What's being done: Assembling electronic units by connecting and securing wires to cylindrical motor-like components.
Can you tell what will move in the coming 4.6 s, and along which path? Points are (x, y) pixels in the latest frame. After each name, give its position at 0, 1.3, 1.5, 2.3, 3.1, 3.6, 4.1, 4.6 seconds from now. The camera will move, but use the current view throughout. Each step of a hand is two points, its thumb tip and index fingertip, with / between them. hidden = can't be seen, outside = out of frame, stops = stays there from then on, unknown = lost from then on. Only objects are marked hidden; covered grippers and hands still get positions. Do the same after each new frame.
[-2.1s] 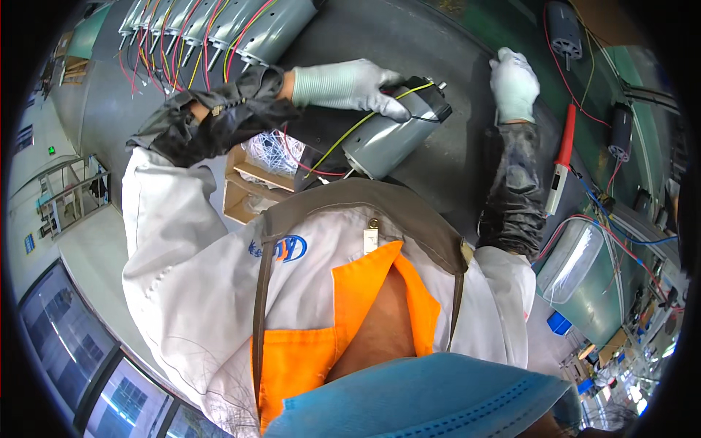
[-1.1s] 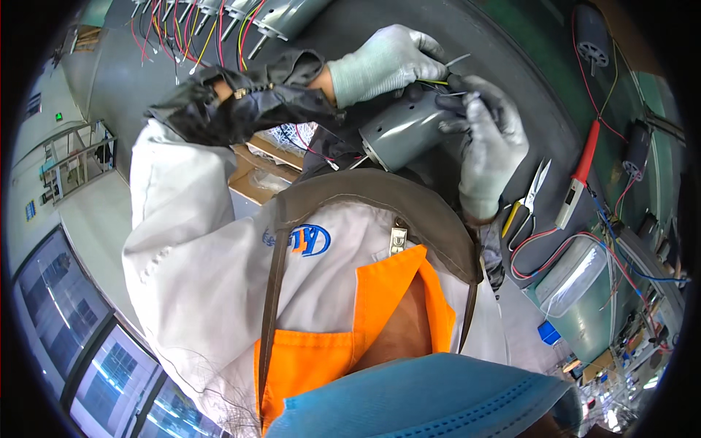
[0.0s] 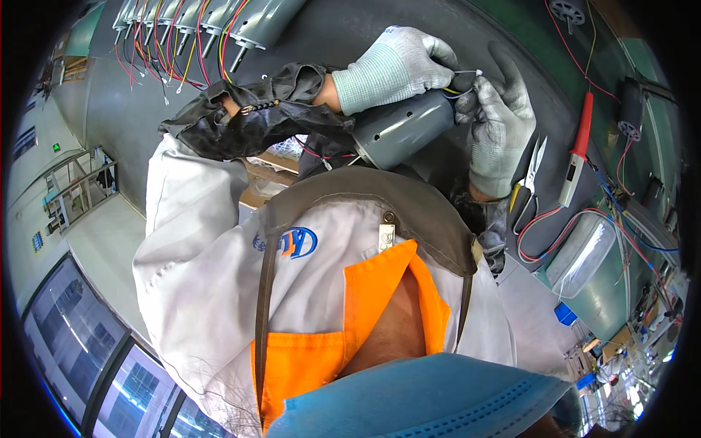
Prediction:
gray cylindrical motor with wires: (407, 127) (417, 140) (412, 133) (403, 131) (403, 131) outside hidden hidden
yellow-handled scissors: (527, 183) (527, 183) (527, 183) (488, 208) (514, 145) (528, 154) stops
blue test lead with alligator clip: (593, 168) (593, 168) (593, 168) (593, 168) (593, 168) (593, 168) (556, 142) (496, 112)
white zip tie: (467, 72) (470, 83) (474, 105) (476, 80) (355, 92) hidden hidden hidden
left hand: (449, 79)/(445, 64) (449, 112)/(453, 100) (418, 102)/(439, 92) (459, 64)/(487, 69) (346, 89)/(366, 86) outside (412, 42)/(421, 48) (460, 26)/(472, 42)
right hand: (481, 79)/(491, 53) (509, 79)/(486, 74) (500, 84)/(488, 88) (475, 237)/(505, 212) (497, 160)/(525, 139) (456, 23)/(460, 12) (612, 206)/(615, 195) (493, 129)/(504, 88)

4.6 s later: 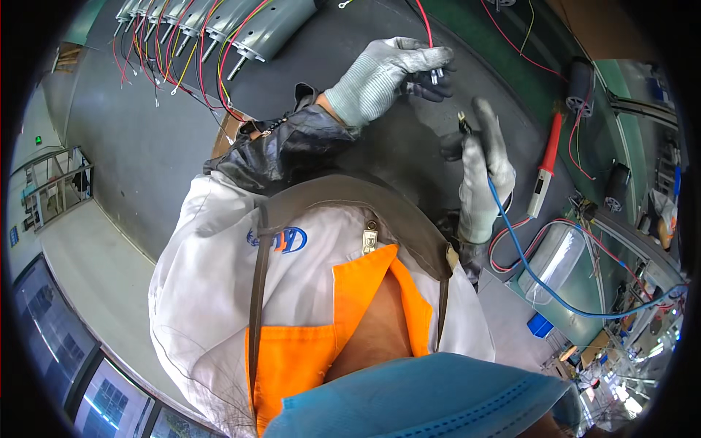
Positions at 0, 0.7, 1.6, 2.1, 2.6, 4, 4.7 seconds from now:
gray cylindrical motor with wires: (580, 87) (580, 87) (580, 87) (580, 87) (580, 87) (580, 87) (567, 64)
red and white test probe: (547, 166) (547, 166) (494, 51) (550, 170) (557, 176) stops
blue test lead with alligator clip: (466, 127) (459, 92) (402, 58) (408, 64) hidden (548, 165) (548, 165)
left hand: (439, 52)/(448, 66) (446, 53)/(456, 61) (374, 13)/(404, 23) (393, 18)/(417, 28) outside (346, 100)/(365, 96) (346, 91)/(359, 90)
right hand: (463, 142)/(474, 107) (444, 92)/(484, 60) (506, 75)/(507, 58) (536, 190)/(559, 174) (543, 71)/(545, 53) (463, 140)/(478, 109) (568, 62)/(575, 58)

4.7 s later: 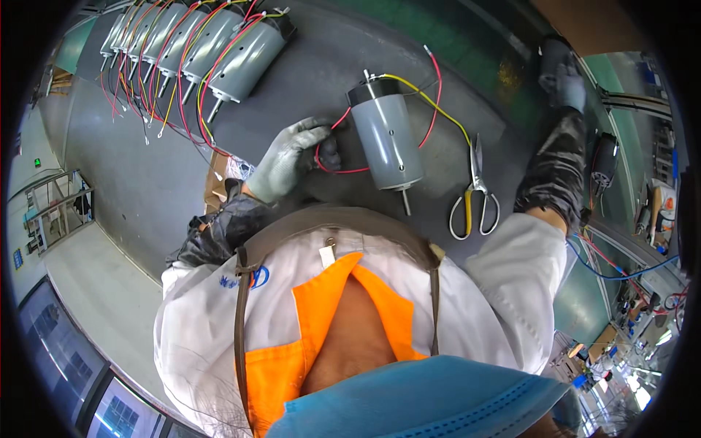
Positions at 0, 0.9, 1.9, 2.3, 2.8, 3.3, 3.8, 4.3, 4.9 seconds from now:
gray cylindrical motor with wires: (386, 134) (347, 157) (362, 144) (363, 166) (360, 179) (340, 189) (356, 176) (368, 182) (374, 191)
gray cylindrical motor with wires: (554, 61) (538, 75) stops
white zip tie: hidden hidden hidden hidden (476, 193) (373, 149) (393, 134) (414, 130) (426, 147)
left hand: (323, 127)/(337, 123) (254, 179)/(295, 159) (376, 92)/(356, 94) (374, 117)/(354, 115) (372, 127)/(337, 139) (365, 119)/(346, 154) (376, 121)/(375, 115) (401, 131)/(399, 119) (402, 144)/(407, 118)
right hand: (555, 60)/(562, 54) (418, 160)/(414, 125) (561, 259)/(564, 250) (563, 249)/(565, 250) (497, 195)/(489, 179) (376, 163)/(375, 149) (410, 137)/(410, 118) (419, 127)/(416, 104) (451, 145)/(444, 142)

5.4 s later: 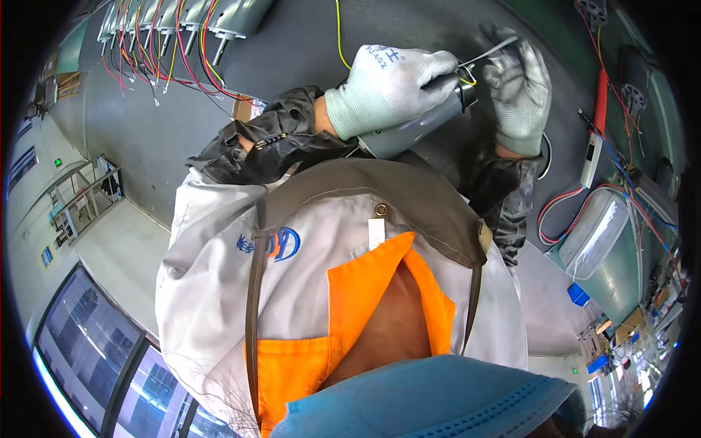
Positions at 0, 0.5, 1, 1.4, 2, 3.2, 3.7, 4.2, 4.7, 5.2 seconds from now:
gray cylindrical motor with wires: (414, 124) (407, 131) (402, 114) stops
yellow-handled scissors: (526, 125) (526, 125) (513, 148) (534, 171) (524, 132) (537, 148) stops
red and white test probe: (597, 131) (597, 131) (597, 131) (597, 131) (597, 131) (597, 131) (597, 131) (597, 131) (584, 108) (531, 10)
blue test lead with alligator clip: (587, 119) (587, 119) (587, 119) (587, 119) (587, 119) hidden (505, 80) (512, 78) (473, 41) (485, 52)
white zip tie: (482, 56) (453, 66) (504, 74) (472, 45) (287, 90) hidden hidden hidden hidden hidden
left hand: (451, 84)/(449, 70) (421, 99)/(436, 85) (491, 77)/(483, 66) (449, 30)/(489, 17) (341, 43)/(372, 63) (444, 44)/(458, 68) (488, 12)/(502, 32) (496, 32)/(516, 49) (416, 5)/(436, 8) (418, 4)/(447, 4)
right hand: (524, 45)/(506, 37) (459, 10)/(445, 7) (495, 193)/(521, 166) (510, 196)/(526, 163) (500, 158)/(518, 133) (537, 123)/(530, 109) (505, 97)/(539, 55) (501, 83)/(544, 50) (581, 131)/(597, 119) (540, 30)/(541, 19)

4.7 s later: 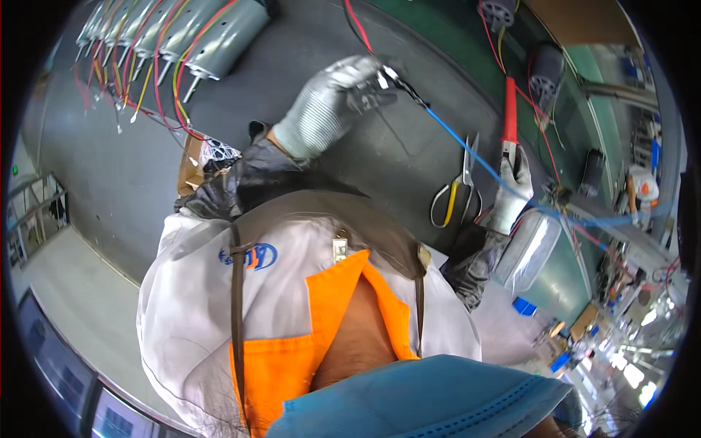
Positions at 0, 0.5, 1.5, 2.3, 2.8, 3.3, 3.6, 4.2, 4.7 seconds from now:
gray cylindrical motor with wires: (496, 11) (496, 11) (496, 11) (438, 11) (313, 127) (317, 120) (320, 128) (327, 142) (303, 157)
red and white test probe: (509, 137) (466, 56) (511, 163) stops
blue test lead with alligator clip: (409, 89) (418, 97) (527, 166) stops
left hand: (364, 63)/(380, 65) (366, 64)/(390, 63) (144, 1)/(125, 1) (361, 58)/(364, 35) (311, 89)/(313, 62) (291, 64)/(270, 101) (310, 66)/(299, 88) (347, 96)/(322, 88) (328, 94)/(305, 113)
right hand: (506, 158)/(521, 145) (472, 74)/(474, 63) (457, 100)/(475, 83) (440, 43)/(474, 39) (384, 115)/(390, 85) (262, 223)/(248, 207) (543, 240)/(544, 230) (550, 224)/(554, 221) (387, 127)/(377, 114)

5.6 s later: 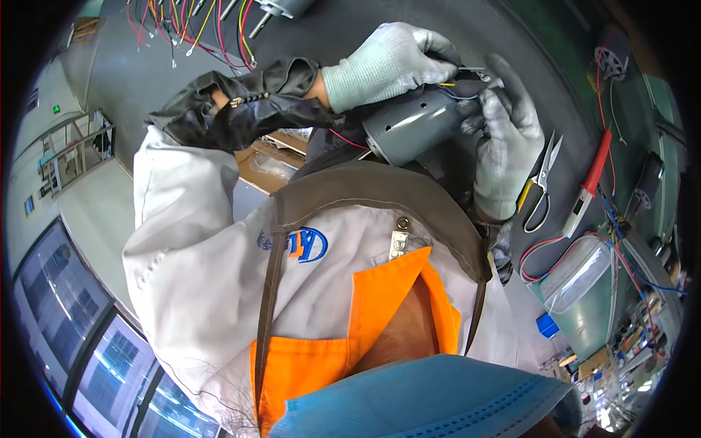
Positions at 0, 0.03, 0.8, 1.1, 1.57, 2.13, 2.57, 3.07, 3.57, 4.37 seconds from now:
gray cylindrical motor with wires: (419, 122) (419, 123) (434, 142) (440, 147) (451, 142) (436, 150) (432, 129) (432, 129) (432, 129) hidden
yellow-handled scissors: (540, 182) (540, 182) (540, 182) (540, 182) (540, 182) (540, 182) (539, 178) (539, 203) (513, 162) (533, 176)
white zip tie: (480, 88) (482, 88) (495, 105) (495, 112) (503, 85) (489, 98) (529, 85) (504, 72) (485, 55) hidden
left hand: (450, 75)/(446, 65) (452, 76)/(448, 67) (484, 101)/(486, 85) (471, 99)/(490, 76) (467, 109)/(472, 97) (439, 114)/(461, 100) (469, 110)/(498, 86) (490, 51)/(520, 48) (497, 5)/(502, 26) outside
right hand: (488, 94)/(491, 66) (491, 93)/(495, 64) (502, 103)/(496, 89) (517, 117)/(510, 109) (532, 81)/(524, 78) (519, 52)/(496, 50) (511, 206)/(543, 189) (524, 213)/(540, 184) (499, 189)/(524, 155) (552, 109)/(551, 92)

